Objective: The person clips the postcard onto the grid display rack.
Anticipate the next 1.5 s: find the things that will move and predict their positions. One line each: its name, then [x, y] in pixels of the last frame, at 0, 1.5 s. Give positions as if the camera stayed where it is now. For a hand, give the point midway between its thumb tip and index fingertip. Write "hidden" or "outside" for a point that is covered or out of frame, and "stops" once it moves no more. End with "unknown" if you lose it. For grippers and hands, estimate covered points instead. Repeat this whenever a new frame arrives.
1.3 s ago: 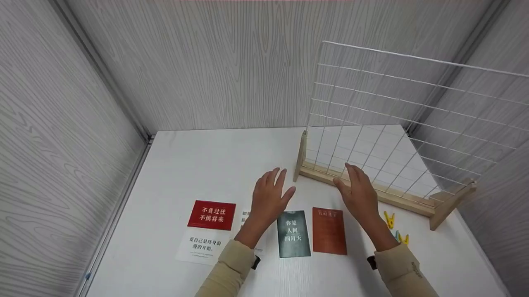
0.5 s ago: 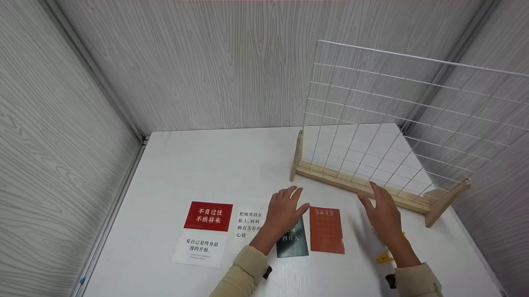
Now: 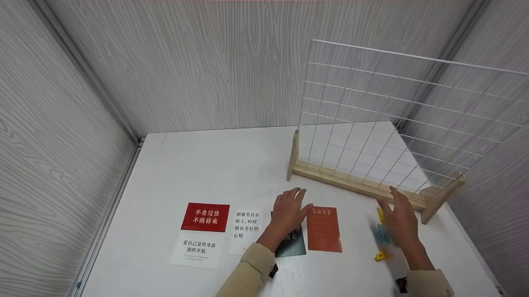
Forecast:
left hand: [305, 192] [292, 153]
right hand: [381, 188] [443, 194]

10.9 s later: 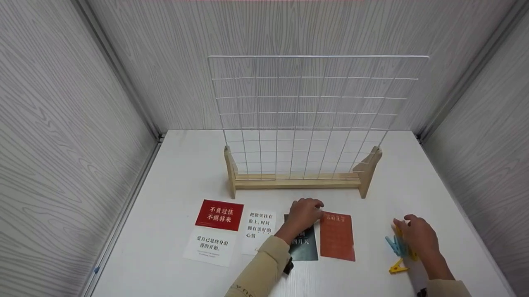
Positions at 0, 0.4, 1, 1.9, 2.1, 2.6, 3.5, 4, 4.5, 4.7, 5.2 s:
orange-brown postcard: [337, 236] [337, 236] [337, 236] [337, 236] [338, 234] [339, 234] [337, 228] [334, 225] [330, 218] [327, 215] [322, 210]
yellow clothespin: [397, 229] [396, 227] [396, 224] [395, 221] [392, 222] [389, 221] [383, 208] [377, 204] [372, 198] [370, 199] [367, 196]
left hand: [321, 206] [322, 208] [323, 209] [321, 206] [321, 205] [322, 205] [321, 201] [319, 198] [314, 194] [312, 192] [305, 185]
right hand: [396, 215] [395, 215] [393, 216] [390, 213] [391, 211] [389, 208] [379, 197] [374, 192] [367, 187] [364, 188] [361, 185]

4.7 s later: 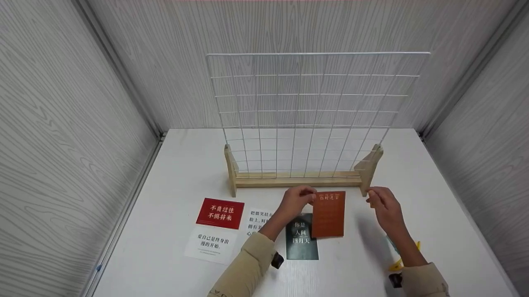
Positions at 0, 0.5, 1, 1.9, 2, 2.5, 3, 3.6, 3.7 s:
orange-brown postcard: [328, 214] [322, 208] [309, 199] [282, 177] [280, 173] [272, 160] [265, 139] [261, 125] [261, 123]
yellow clothespin: [371, 197] [368, 194] [360, 190] [336, 173] [333, 171] [324, 156] [308, 139] [295, 116] [291, 111]
left hand: [313, 190] [305, 184] [291, 175] [263, 153] [260, 150] [252, 135] [243, 115] [238, 101] [237, 98]
right hand: [365, 186] [362, 183] [351, 184] [329, 169] [327, 167] [318, 153] [305, 135] [293, 111] [289, 105]

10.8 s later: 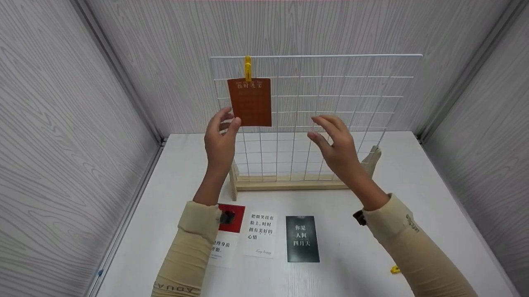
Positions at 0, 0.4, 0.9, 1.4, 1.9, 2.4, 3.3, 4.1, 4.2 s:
left hand: [232, 110] [251, 145] [274, 177] [287, 196] [288, 206] [287, 210] [288, 215] stops
right hand: [307, 123] [326, 154] [351, 180] [374, 203] [389, 221] [392, 229] stops

